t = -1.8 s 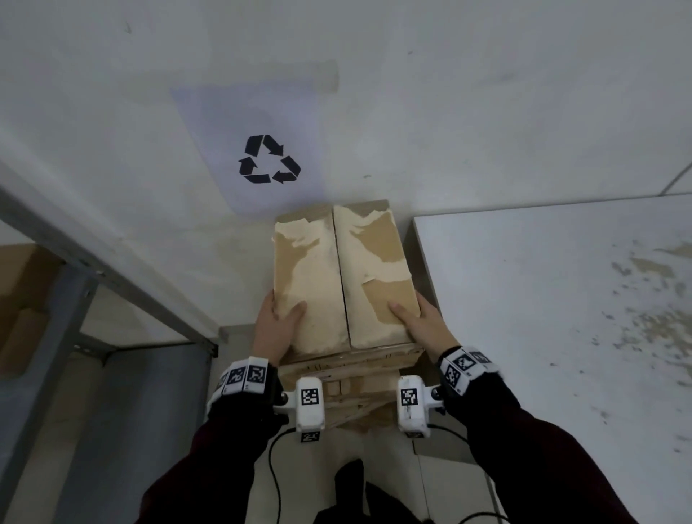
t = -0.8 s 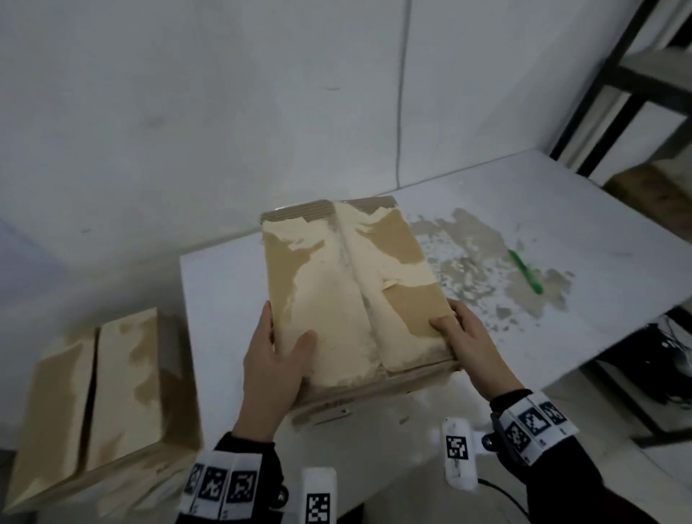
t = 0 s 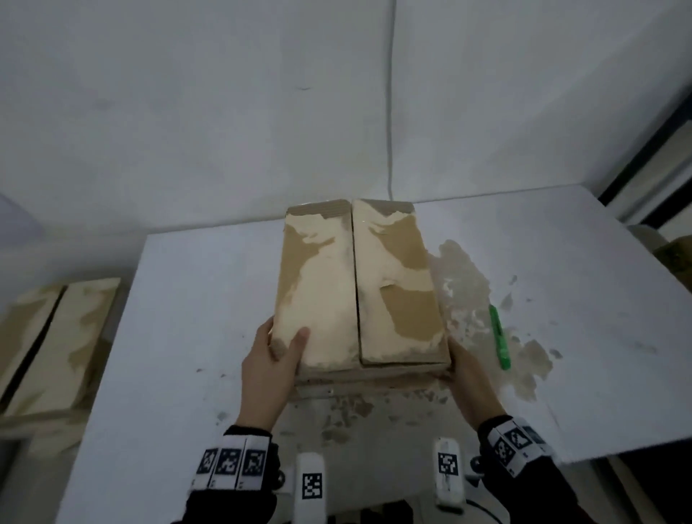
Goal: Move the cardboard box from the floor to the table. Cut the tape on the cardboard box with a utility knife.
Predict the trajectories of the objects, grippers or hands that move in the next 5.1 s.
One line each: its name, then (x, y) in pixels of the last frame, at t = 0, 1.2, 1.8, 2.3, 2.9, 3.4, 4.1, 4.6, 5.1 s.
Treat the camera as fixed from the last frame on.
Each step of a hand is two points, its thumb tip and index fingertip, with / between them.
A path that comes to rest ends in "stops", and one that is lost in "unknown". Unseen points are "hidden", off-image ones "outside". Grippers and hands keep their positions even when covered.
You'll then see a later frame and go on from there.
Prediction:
brown cardboard box: (358, 292) (327, 297) (257, 324) (225, 345) (319, 329) (333, 321) (302, 315) (301, 320) (311, 320)
green utility knife: (500, 337) (500, 337) (500, 337) (500, 337) (500, 337) (496, 326) (319, 241) (310, 244) (334, 317)
left hand: (302, 327)/(283, 311) (282, 347)/(283, 322) (206, 358)/(172, 323) (156, 407)/(140, 380) (321, 361)/(286, 310) (359, 358)/(328, 320) (311, 360)/(312, 326) (309, 352)/(306, 320) (308, 351)/(300, 314)
right hand: (442, 337)/(420, 335) (390, 338)/(392, 281) (318, 356)/(324, 320) (307, 381)/(307, 340) (422, 353)/(417, 331) (497, 342)/(506, 350) (326, 247)/(322, 237) (321, 238)/(318, 239) (344, 312)/(337, 310)

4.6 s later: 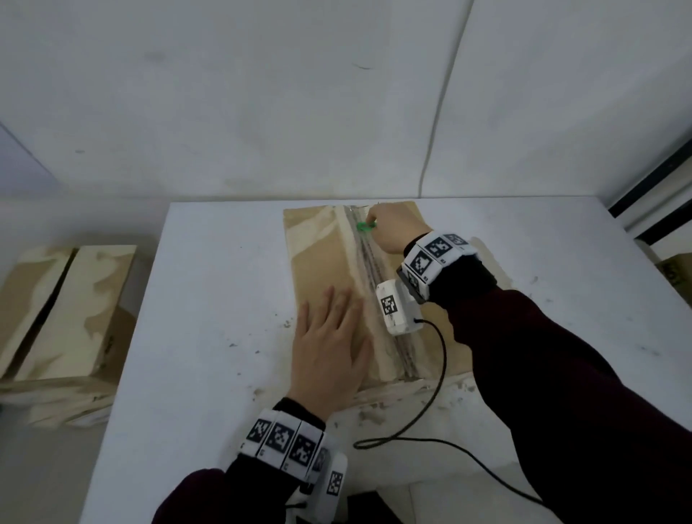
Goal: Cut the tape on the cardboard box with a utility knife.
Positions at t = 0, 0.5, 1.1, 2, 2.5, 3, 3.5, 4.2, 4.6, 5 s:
brown cardboard box: (362, 300) (371, 300) (384, 306) (392, 307) (390, 304) (391, 303) (387, 294) (394, 297) stops
green utility knife: (365, 227) (399, 302) (442, 396) (450, 412) (463, 411) (423, 422) (468, 414) (465, 396) (458, 393) (449, 380)
left hand: (370, 333)/(362, 301) (370, 331)/(356, 295) (374, 332)/(359, 294) (408, 347)/(398, 346) (411, 338)/(400, 339) (414, 329)/(404, 336) (408, 325)/(399, 332) (423, 332)/(411, 339) (424, 330)/(414, 339) (426, 329)/(417, 336)
right hand: (381, 221)/(372, 222) (410, 295)/(396, 293) (452, 392)/(428, 380) (451, 412)/(437, 401) (470, 408)/(455, 397) (436, 417)/(419, 410) (472, 415)/(449, 391) (468, 418)/(450, 382) (466, 411)/(447, 378) (461, 404)/(439, 367)

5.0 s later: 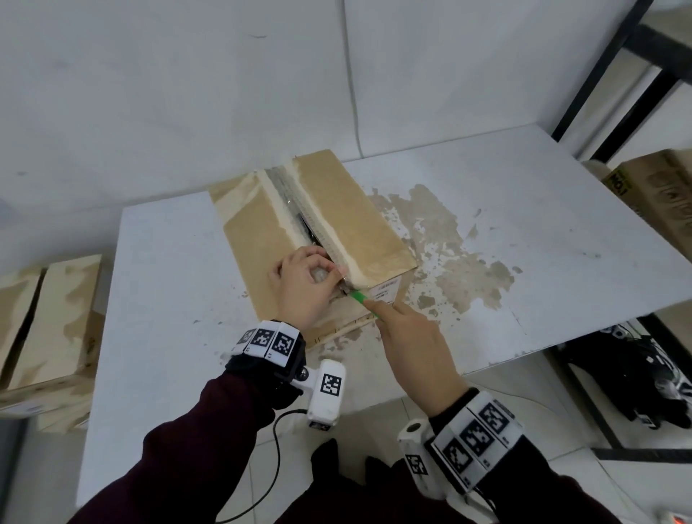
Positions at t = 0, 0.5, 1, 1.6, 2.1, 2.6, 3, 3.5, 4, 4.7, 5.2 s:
brown cardboard box: (310, 241) (309, 238) (334, 268) (284, 262) (285, 263) (289, 261) (283, 262) (291, 260) (304, 257) (309, 253) (316, 252)
green utility knife: (360, 298) (444, 278) (447, 210) (396, 271) (403, 257) (397, 230) (341, 246) (411, 253) (410, 263) (414, 247) (404, 248)
left hand: (347, 264)/(340, 272) (342, 253)/(312, 239) (300, 279)/(325, 252) (358, 264)/(333, 238) (347, 261)/(336, 261) (327, 248)/(326, 249) (307, 259)/(311, 254) (339, 254)/(328, 257) (352, 246)/(339, 255) (344, 247)/(339, 238) (362, 248)/(358, 230)
right hand: (382, 320)/(359, 292) (458, 290)/(443, 280) (458, 225)/(444, 233) (401, 286)/(388, 286) (409, 259)/(388, 252) (408, 229)/(386, 227) (354, 233)/(330, 240) (414, 256)/(397, 255) (412, 264)/(395, 264) (422, 254)/(401, 252) (429, 266)/(399, 255)

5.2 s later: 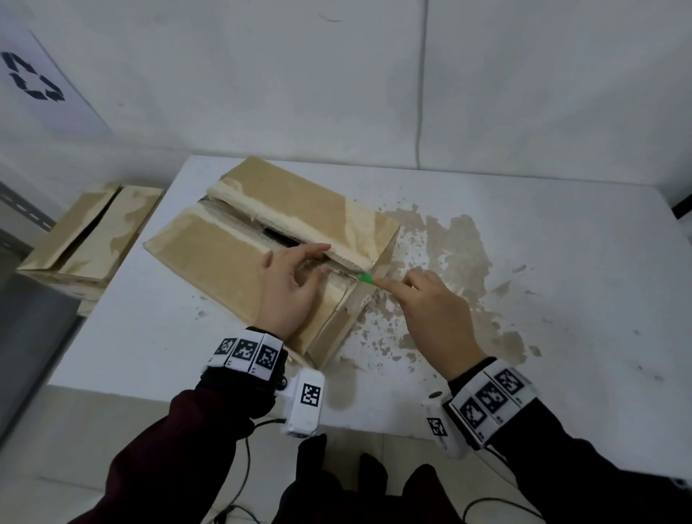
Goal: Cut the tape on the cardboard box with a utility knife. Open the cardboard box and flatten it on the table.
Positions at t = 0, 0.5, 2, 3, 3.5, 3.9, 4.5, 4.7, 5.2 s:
brown cardboard box: (279, 252) (277, 253) (278, 249) (303, 239) (275, 230) (279, 261) (303, 248) (299, 244) (299, 255)
green utility knife: (369, 280) (455, 272) (452, 319) stops
left hand: (330, 263)/(333, 243) (322, 258)/(332, 247) (325, 281)/(308, 252) (220, 278)/(214, 260) (217, 271)/(214, 255) (219, 270)/(210, 255) (291, 202)/(318, 169) (276, 137)/(303, 112) (308, 165)/(310, 150)
right hand: (406, 309)/(375, 284) (473, 273)/(457, 268) (389, 194)/(371, 173) (369, 247)/(387, 200) (325, 235)/(329, 253) (355, 341)/(353, 288) (356, 343)/(360, 313) (360, 342)/(360, 314) (361, 333)/(353, 305)

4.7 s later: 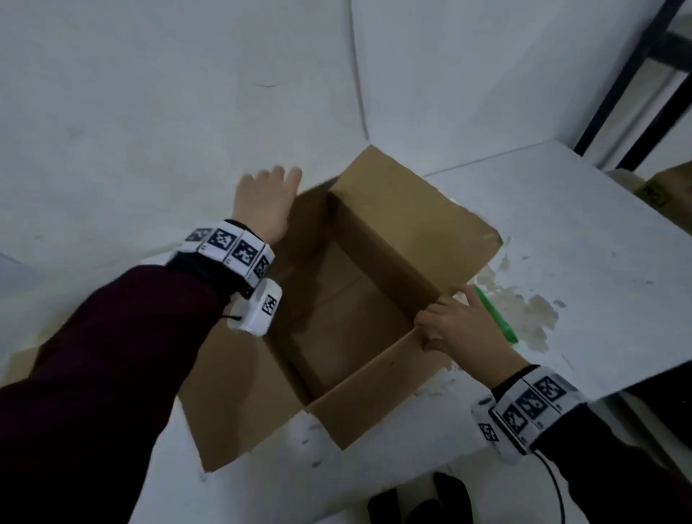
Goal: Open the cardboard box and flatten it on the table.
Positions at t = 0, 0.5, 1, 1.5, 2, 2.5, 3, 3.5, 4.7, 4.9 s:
brown cardboard box: (341, 303) (332, 313) (334, 301) (333, 306) (365, 273) (362, 312) (378, 296) (397, 295) (340, 288) (332, 304)
left hand: (272, 208)/(290, 177) (296, 224)/(289, 209) (375, 214)/(348, 185) (454, 316)/(426, 258) (401, 296)/(349, 249) (405, 367)/(396, 393) (380, 363)/(415, 287) (454, 315)/(441, 304) (386, 267)/(344, 238) (370, 297)/(345, 260)
right hand: (438, 368)/(429, 342) (432, 360)/(416, 337) (427, 349)/(409, 320) (468, 351)/(455, 336) (488, 295)/(455, 275) (452, 305)/(431, 273) (482, 247)/(471, 245) (420, 311)/(375, 287) (458, 273)/(468, 281) (427, 275)/(432, 282)

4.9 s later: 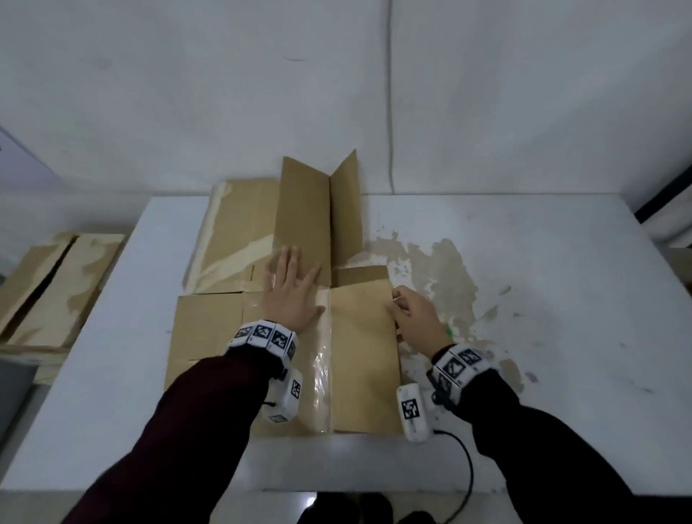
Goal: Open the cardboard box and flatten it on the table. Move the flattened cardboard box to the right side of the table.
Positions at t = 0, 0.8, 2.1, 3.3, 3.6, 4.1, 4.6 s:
brown cardboard box: (287, 297) (293, 311) (442, 297) (563, 311) (563, 311) (563, 311) hidden
left hand: (328, 302)/(317, 257) (279, 366)/(279, 353) (353, 331)/(347, 341) (535, 382)/(538, 372) (389, 497)/outside outside outside
right hand: (388, 300)/(391, 309) (356, 379)/(355, 348) (595, 334)/(598, 326) (661, 424)/(658, 417) (507, 430)/(500, 429) outside outside

